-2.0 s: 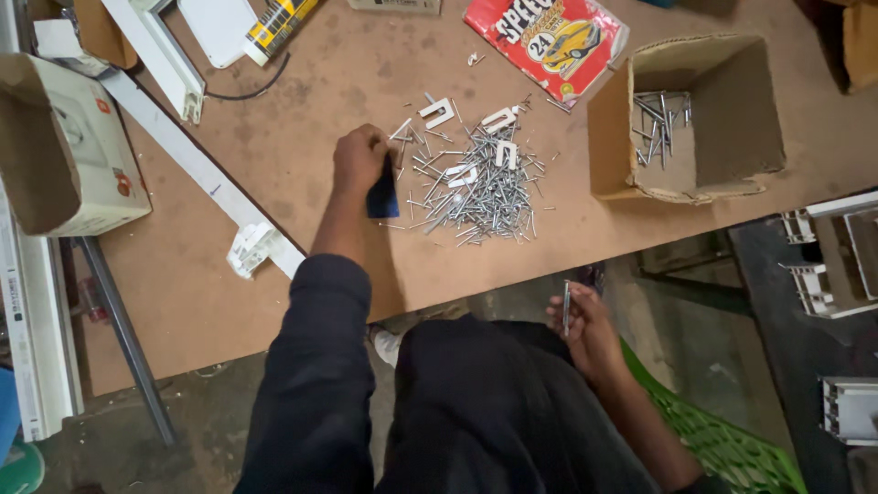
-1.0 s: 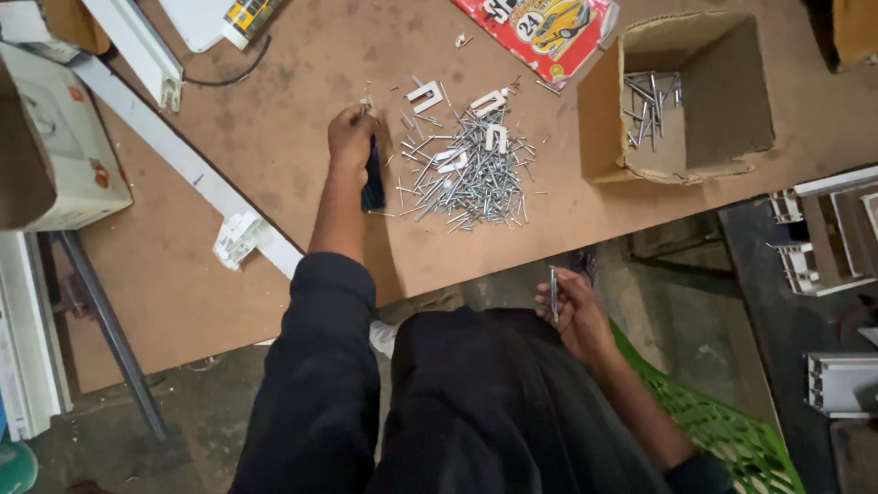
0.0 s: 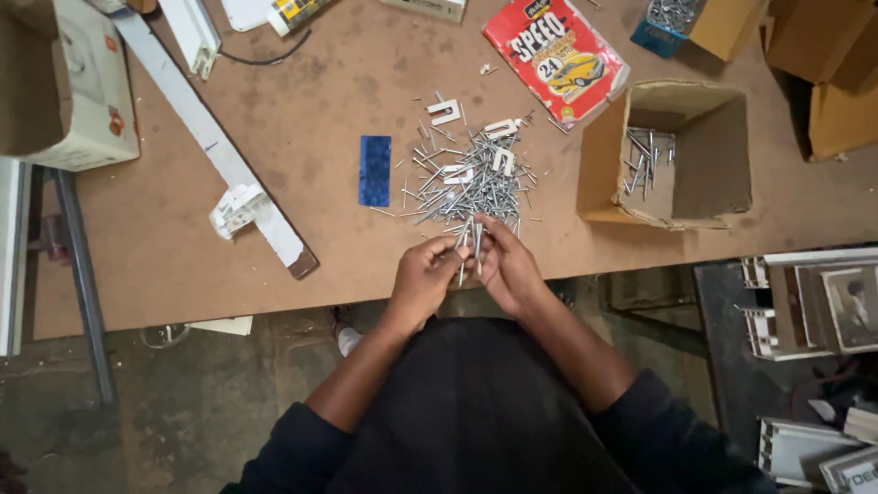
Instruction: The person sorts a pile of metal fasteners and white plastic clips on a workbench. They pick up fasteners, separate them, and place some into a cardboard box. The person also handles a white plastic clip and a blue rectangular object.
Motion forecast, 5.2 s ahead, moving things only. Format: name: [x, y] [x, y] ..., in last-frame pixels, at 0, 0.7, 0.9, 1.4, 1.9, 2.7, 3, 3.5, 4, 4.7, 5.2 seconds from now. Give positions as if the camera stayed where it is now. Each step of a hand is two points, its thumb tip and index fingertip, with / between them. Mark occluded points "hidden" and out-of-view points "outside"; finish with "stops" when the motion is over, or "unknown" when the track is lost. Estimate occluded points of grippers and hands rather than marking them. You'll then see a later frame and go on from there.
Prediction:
long silver screw: [477, 247] [481, 265] [495, 251] [480, 286] [491, 274] hidden hidden hidden hidden hidden hidden
long silver screw: [462, 252] [476, 269] [491, 256] [475, 286] [488, 275] hidden hidden hidden hidden hidden hidden
small bunch of silver screws: hidden hidden hidden hidden hidden hidden hidden hidden [393, 166] [408, 175] [418, 173]
left hand: [464, 251]/[469, 244] [472, 259]/[472, 250] [489, 278]/[491, 252] [490, 294]/[495, 234] [473, 311]/[486, 244] [412, 168]/[418, 158] [406, 173]/[415, 165] [408, 177]/[413, 170] [395, 171]/[397, 161] [421, 166]/[426, 162] [429, 179]/[418, 177]
right hand: [491, 220]/[472, 217] [496, 234]/[475, 242] [509, 230]/[497, 228] [481, 257]/[470, 243] [497, 247]/[488, 244] [605, 280]/[614, 270] [532, 332]/[532, 322] [530, 327]/[533, 315] [522, 330]/[524, 315] stops

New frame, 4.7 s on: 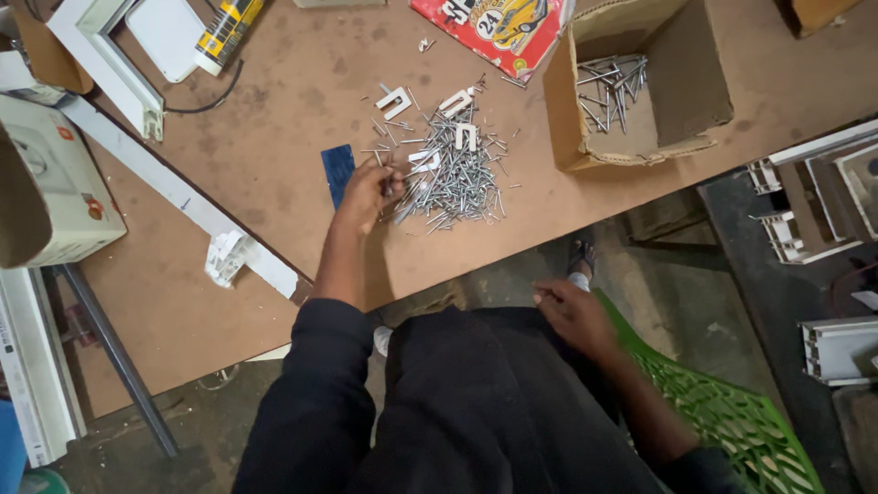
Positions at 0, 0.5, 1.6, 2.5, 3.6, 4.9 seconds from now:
small bunch of silver screws: [384, 173] [394, 167] [392, 197] [418, 258] [425, 259] [439, 256]
long silver screw: hidden hidden hidden [492, 169] [486, 224] [484, 261]
left hand: [393, 160]/[398, 154] [406, 170]/[396, 171] [416, 195]/[414, 200] [411, 250]/[421, 229] [447, 255]/[455, 252] [462, 257]/[471, 252]
right hand: [539, 300]/[538, 285] [539, 297]/[539, 283] [509, 239]/[503, 236] [502, 175]/[480, 161] [489, 221]/[482, 217] [483, 231]/[467, 250]

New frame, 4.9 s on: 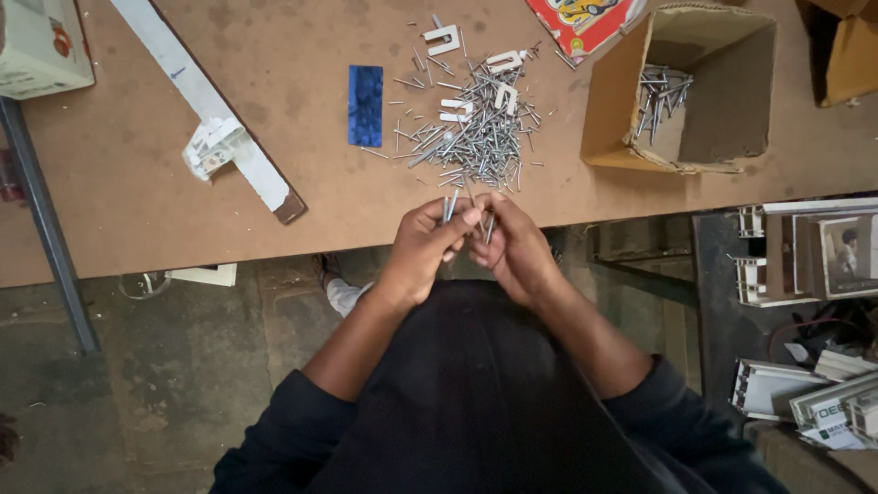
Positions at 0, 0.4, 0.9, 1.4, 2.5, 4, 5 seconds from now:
small bunch of silver screws: [449, 209] [440, 203] [440, 201] [444, 196] hidden [174, 165] [83, 211]
long silver screw: [490, 226] [497, 227] [554, 180] hidden hidden hidden hidden
thin metal screw: [472, 203] [464, 207] [465, 206] [470, 190] [507, 197] [531, 218] [533, 190]
left hand: [473, 216]/[480, 215] [462, 209]/[464, 215] [462, 211]/[468, 214] [459, 207]/[469, 208] [491, 170]/[495, 157] [150, 169]/[137, 156] [96, 223]/[104, 225]
right hand: [498, 197]/[477, 211] [512, 199]/[478, 206] [588, 159]/[560, 151] [645, 135]/[664, 105] [501, 175]/[489, 172] [518, 183]/[517, 186] [531, 145]/[527, 150]

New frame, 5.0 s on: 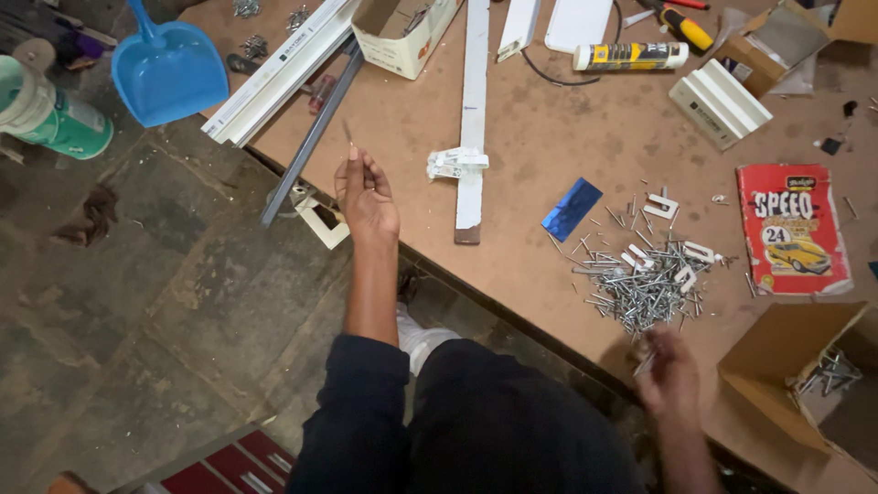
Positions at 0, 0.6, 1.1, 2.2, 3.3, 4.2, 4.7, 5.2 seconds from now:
small bunch of silver screws: [351, 143] [424, 190] [438, 193] [425, 165] [436, 174] [450, 203] hidden hidden
left hand: [351, 155]/[352, 158] [416, 182]/[427, 178] [429, 174]/[452, 174] [415, 159]/[430, 168] [436, 177]/[448, 183] [441, 187]/[450, 185] [552, 324]/[556, 318] [530, 315]/[536, 299]
right hand: [668, 327]/[660, 327] [649, 289]/[645, 285] [573, 326]/[562, 326] [590, 345]/[580, 342] [512, 343]/[511, 274] [575, 339]/[563, 329] [560, 344]/[562, 331] [748, 393]/[749, 390]

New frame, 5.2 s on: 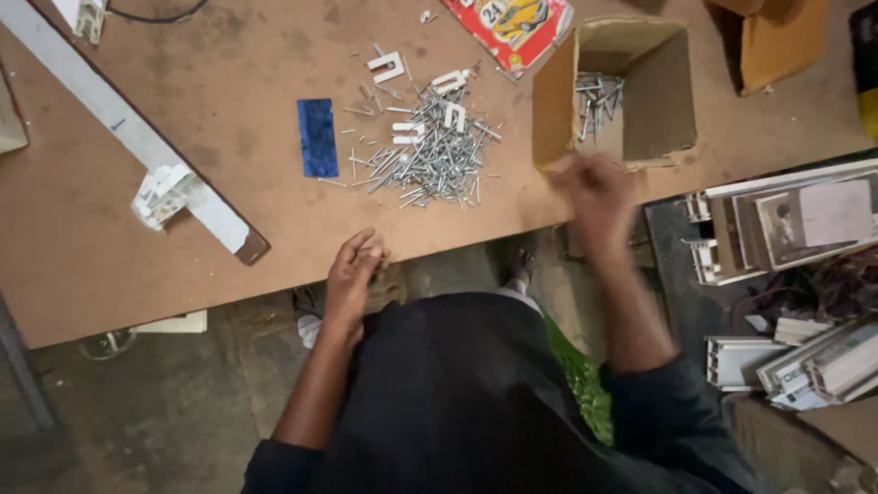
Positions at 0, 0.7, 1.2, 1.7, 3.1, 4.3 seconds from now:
pair of long silver screws: hidden hidden hidden hidden [334, 215] [352, 239]
left hand: [378, 253]/[375, 233] [369, 276]/[372, 263] [370, 268]/[373, 258] [383, 175]/[386, 166] [336, 222]/[330, 217] [357, 247]/[350, 225]
right hand: [561, 169]/[561, 166] [469, 175]/[473, 163] [522, 152]/[516, 153] [490, 221]/[481, 223] [490, 132]/[494, 127] [483, 133]/[497, 125]

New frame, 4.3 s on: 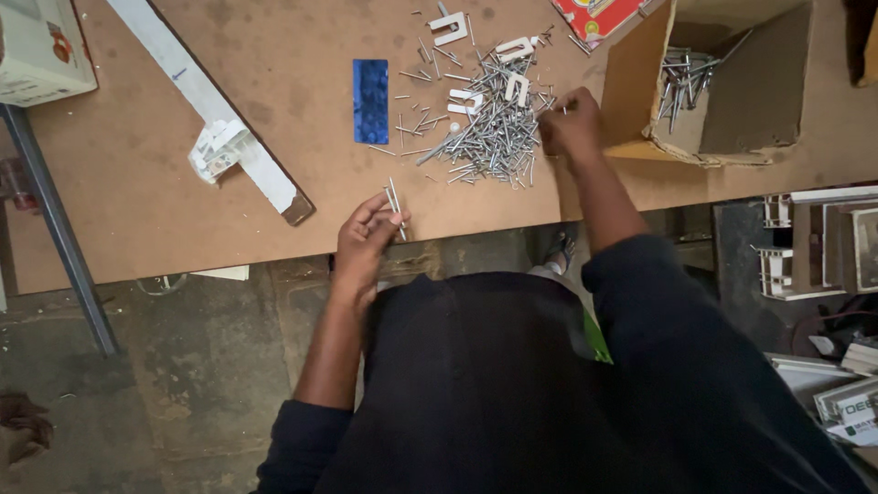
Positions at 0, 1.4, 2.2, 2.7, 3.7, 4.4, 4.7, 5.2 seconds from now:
pair of long silver screws: [395, 209] [447, 225] [446, 202] [446, 204] [445, 202] [496, 207] [518, 210] hidden
few long silver screws: [556, 110] [492, 204] [500, 213] [489, 221] [508, 203] [519, 205] [524, 206] hidden
left hand: [400, 218]/[394, 195] [440, 221]/[456, 212] [440, 205]/[428, 172] [447, 205]/[431, 174] [449, 199]/[445, 166] [494, 228]/[491, 189] [447, 239]/[434, 204] [425, 258]/[409, 230]
right hand: [542, 108]/[559, 100] [484, 207]/[485, 218] [472, 219]/[474, 214] [458, 230]/[459, 223] [529, 168]/[504, 163] [514, 188]/[483, 187] [554, 174]/[530, 170] [709, 61]/[725, 45]

